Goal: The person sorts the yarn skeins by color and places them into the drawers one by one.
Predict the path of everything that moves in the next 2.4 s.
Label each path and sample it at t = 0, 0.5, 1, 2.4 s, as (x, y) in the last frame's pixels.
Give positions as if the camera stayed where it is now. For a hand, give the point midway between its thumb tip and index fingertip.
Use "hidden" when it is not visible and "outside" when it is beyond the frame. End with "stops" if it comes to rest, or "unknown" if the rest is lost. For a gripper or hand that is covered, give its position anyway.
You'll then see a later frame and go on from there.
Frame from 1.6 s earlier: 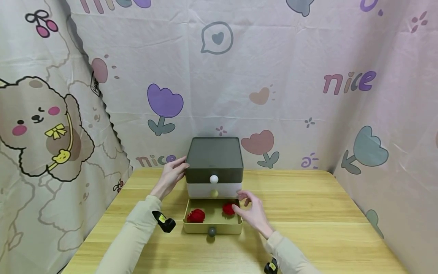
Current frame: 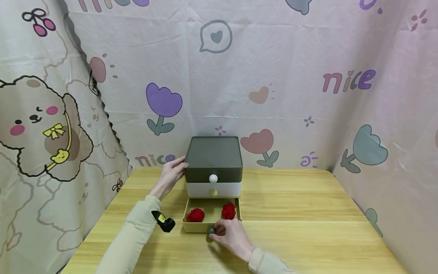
yellow drawer with gray knob: (212, 218) (212, 218) (214, 213) (214, 202)
right hand: (207, 236) (207, 235) (208, 229) (209, 208)

